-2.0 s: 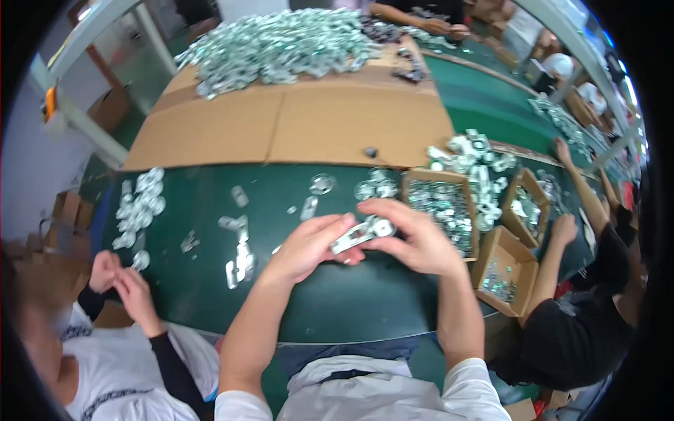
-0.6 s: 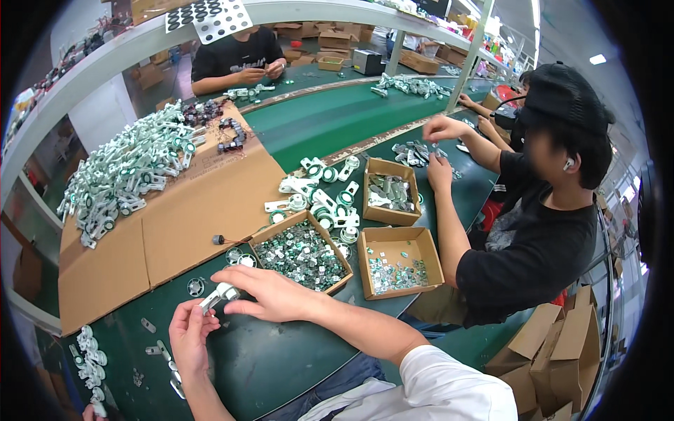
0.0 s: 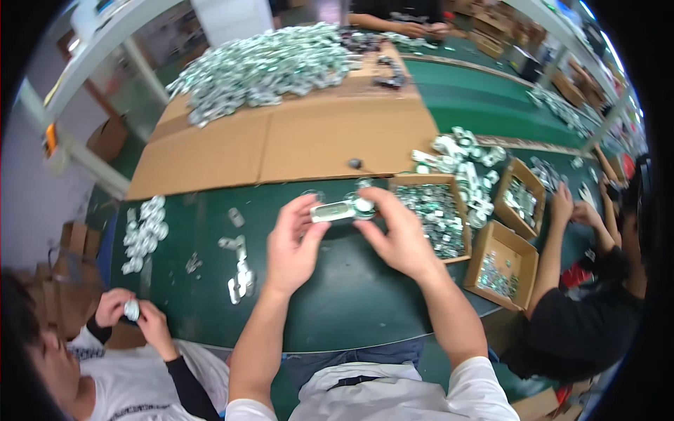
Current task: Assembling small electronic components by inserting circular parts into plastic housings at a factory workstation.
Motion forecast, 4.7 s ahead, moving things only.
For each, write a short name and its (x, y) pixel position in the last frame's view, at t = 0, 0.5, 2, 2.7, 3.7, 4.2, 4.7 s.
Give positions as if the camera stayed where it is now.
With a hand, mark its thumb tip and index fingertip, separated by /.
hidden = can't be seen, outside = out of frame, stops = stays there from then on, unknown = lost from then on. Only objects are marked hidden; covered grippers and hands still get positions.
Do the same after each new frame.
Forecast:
white and green mini fan housing: (343, 210) (390, 138) hidden hidden hidden hidden hidden
gray oval plastic cover: hidden hidden (319, 231) (335, 230) (338, 229) (344, 239) (355, 244)
tiny circuit board with button: hidden hidden hidden (396, 205) (367, 224) (350, 239) hidden
left hand: (325, 224)/(314, 197) (310, 225)/(298, 201) (318, 237)/(317, 228) (333, 236)/(333, 229) (339, 240)/(342, 223) (348, 246)/(352, 230) (351, 249)/(360, 242)
right hand: (361, 224)/(365, 194) (401, 153)/(405, 152) (406, 215)/(407, 213) (402, 200)/(399, 198) (373, 226)/(368, 222) (357, 242)/(358, 235) (357, 250)/(358, 230)

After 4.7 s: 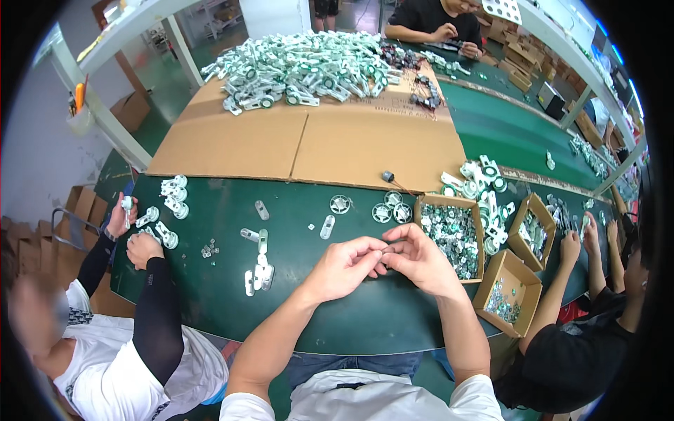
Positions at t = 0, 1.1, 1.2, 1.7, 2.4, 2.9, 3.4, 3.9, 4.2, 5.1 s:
white and green mini fan housing: hidden hidden hidden (391, 235) (368, 271) (363, 268) (368, 273) (357, 260) (362, 264) (363, 240)
gray oval plastic cover: (383, 250) (365, 225) (366, 225) (352, 216) (366, 227) (359, 221) (368, 222) (337, 199) (326, 208) hidden
left hand: (379, 254)/(388, 249) (360, 241)/(364, 223) (358, 241)/(363, 222) (346, 225)/(351, 210) (358, 234)/(366, 221) (352, 229)/(358, 216) (358, 230)/(364, 217) (331, 207)/(336, 196) (323, 212)/(328, 201) (350, 220)/(363, 237)
right hand: (385, 257)/(388, 237) (337, 112)/(342, 106) (341, 111)/(348, 105) (407, 206)/(392, 199) (357, 286)/(370, 256) (359, 279)/(369, 252) (457, 141)/(460, 134) (361, 274)/(374, 250) (371, 277)/(380, 256) (379, 252)/(379, 223)

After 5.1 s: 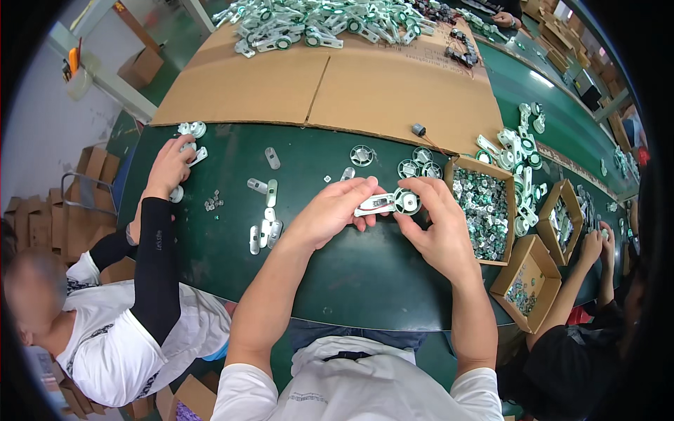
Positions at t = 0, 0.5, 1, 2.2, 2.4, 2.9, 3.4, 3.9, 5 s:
white and green mini fan housing: (388, 203) (387, 206) (394, 206) (410, 182) (408, 181) (406, 181) (402, 184) (453, 129) hidden
gray oval plastic cover: (272, 158) (272, 158) (272, 158) (272, 158) (272, 158) (272, 158) (272, 158) hidden (395, 208)
left hand: (373, 176)/(386, 197) (378, 186)/(384, 205) (383, 192)/(389, 206) (380, 187)/(380, 174) (381, 188)/(377, 168) (378, 185)/(373, 161) (378, 184)/(374, 171) (270, 152)/(254, 153) (387, 209)/(392, 203)
right hand: (403, 217)/(406, 184) (400, 219)/(401, 186) (403, 219)/(404, 186) (421, 199)/(431, 175) (420, 201)/(431, 177) (417, 200)/(430, 178) (418, 200)/(428, 178) (465, 133)/(461, 135) (459, 203)/(460, 200)

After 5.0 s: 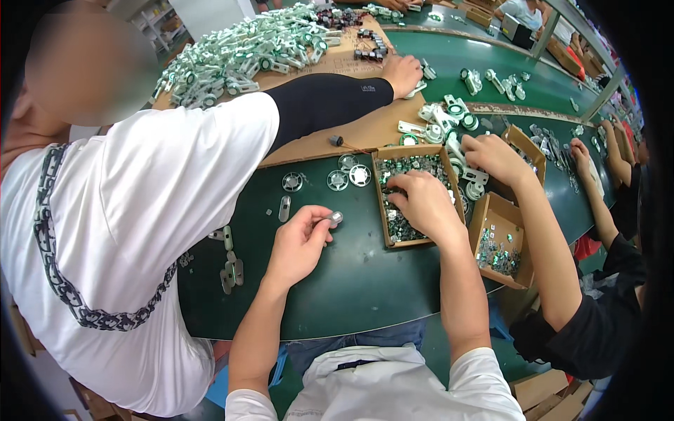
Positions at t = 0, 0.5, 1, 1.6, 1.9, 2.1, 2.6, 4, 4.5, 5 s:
white and green mini fan housing: hidden hidden hidden (235, 97) (235, 97) (235, 97) (235, 97) (237, 93) (259, 88) (319, 197)
tiny circuit board with button: hidden hidden hidden hidden (375, 191) (364, 196) (340, 208) hidden hidden hidden
left hand: (327, 223)/(331, 216) (333, 223)/(336, 217) (333, 222)/(338, 214) (332, 219)/(337, 212) (332, 218)/(336, 210) (332, 218)/(336, 209) (329, 214)/(336, 203) (329, 226)/(330, 205) (332, 225)/(335, 207) (326, 222)/(337, 206)
right hand: (397, 194)/(398, 190) (392, 191)/(393, 186) (402, 182)/(406, 177) (404, 175)/(404, 172) (380, 191)/(370, 185) (368, 200)/(355, 190) (348, 210)/(345, 205) (261, 109)/(249, 98) (275, 97)/(276, 86) (355, 195)/(349, 176)

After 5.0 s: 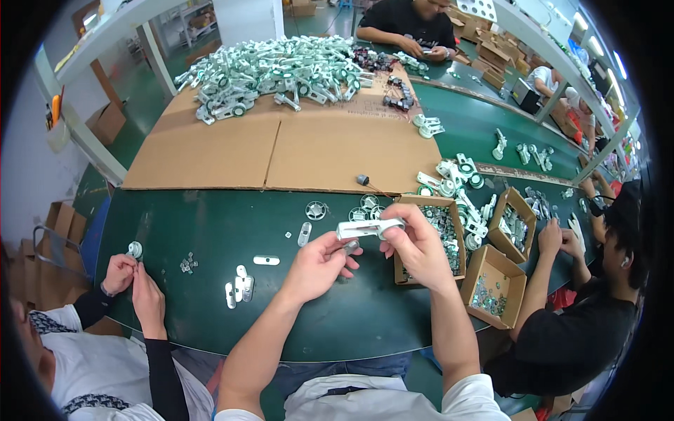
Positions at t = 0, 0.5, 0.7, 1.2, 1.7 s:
white and green mini fan housing: (371, 228) (376, 218) (363, 231) (351, 240) (352, 247)
gray oval plastic cover: (350, 246) (344, 239) (334, 252) hidden hidden
left hand: (343, 252)/(354, 238) (337, 243)/(347, 231) (332, 234)/(346, 234) (341, 237)/(354, 240) (346, 242)/(354, 241)
right hand: (383, 231)/(379, 213) (399, 218)/(400, 200) (384, 230)/(384, 210) (370, 238)/(369, 222) (366, 241)/(366, 223)

